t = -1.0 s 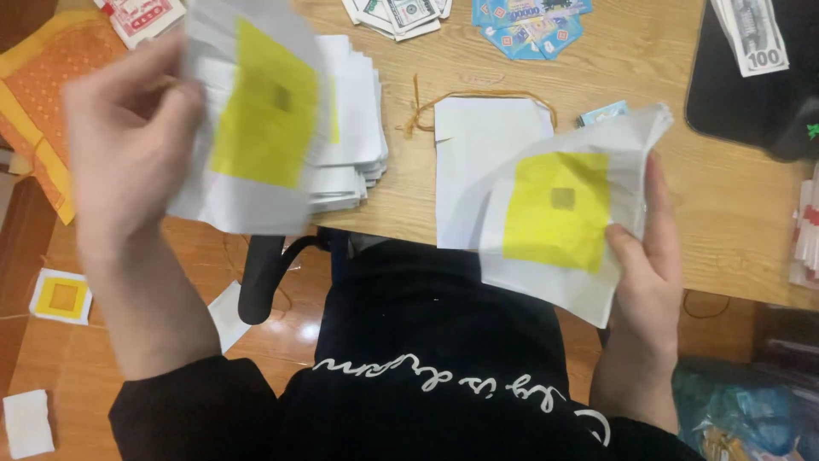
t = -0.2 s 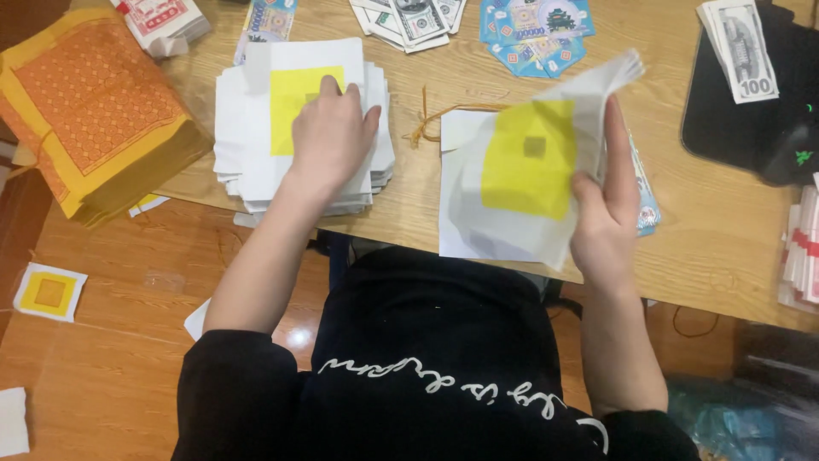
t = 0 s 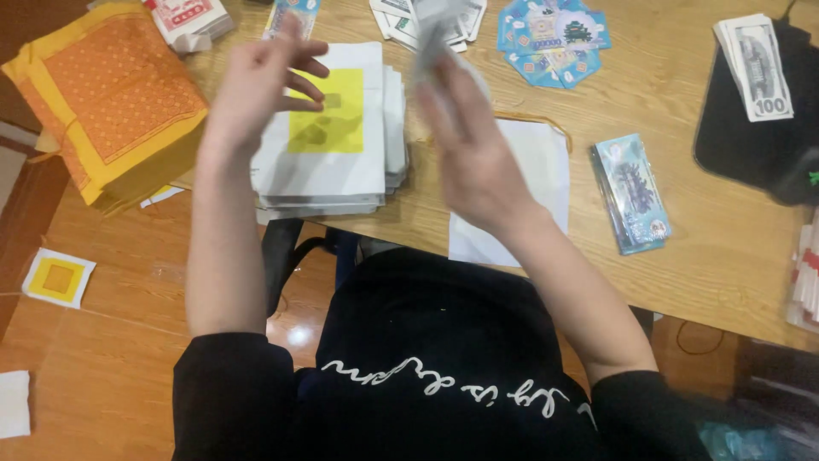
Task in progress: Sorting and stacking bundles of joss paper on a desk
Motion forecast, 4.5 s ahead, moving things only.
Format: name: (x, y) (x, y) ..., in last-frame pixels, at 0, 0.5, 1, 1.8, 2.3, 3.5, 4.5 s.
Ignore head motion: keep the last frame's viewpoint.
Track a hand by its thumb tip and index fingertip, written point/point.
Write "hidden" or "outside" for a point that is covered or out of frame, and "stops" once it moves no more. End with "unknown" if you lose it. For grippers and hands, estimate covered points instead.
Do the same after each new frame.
bunch of white joss paper with yellow square: (442, 45) (310, 109) (326, 110) stops
white wrapper sheet with yellow and orange square: (522, 186) (522, 186) (527, 203) (692, 182) (533, 321) (260, 324) (223, 233)
orange tie string: (527, 119) (527, 119) (534, 126) (619, 173) (624, 350) hidden hidden
stack of blue joss banknotes: (630, 192) (630, 192) (630, 192) (630, 192) (630, 192) (646, 201) (520, 33)
left hand: (296, 22)/(327, 52) (262, 74)/(264, 66) (447, 147)/(458, 124) (564, 178)/(574, 172) (513, 302)/(556, 248) (236, 316)/(215, 322) (223, 284)/(209, 277)
right hand: (453, 129)/(426, 97) (366, 211)/(352, 151) (514, 271)/(489, 225) (736, 243)/(713, 208) (520, 305)/(520, 260) (637, 240)/(663, 199) (530, 80)/(536, 27)

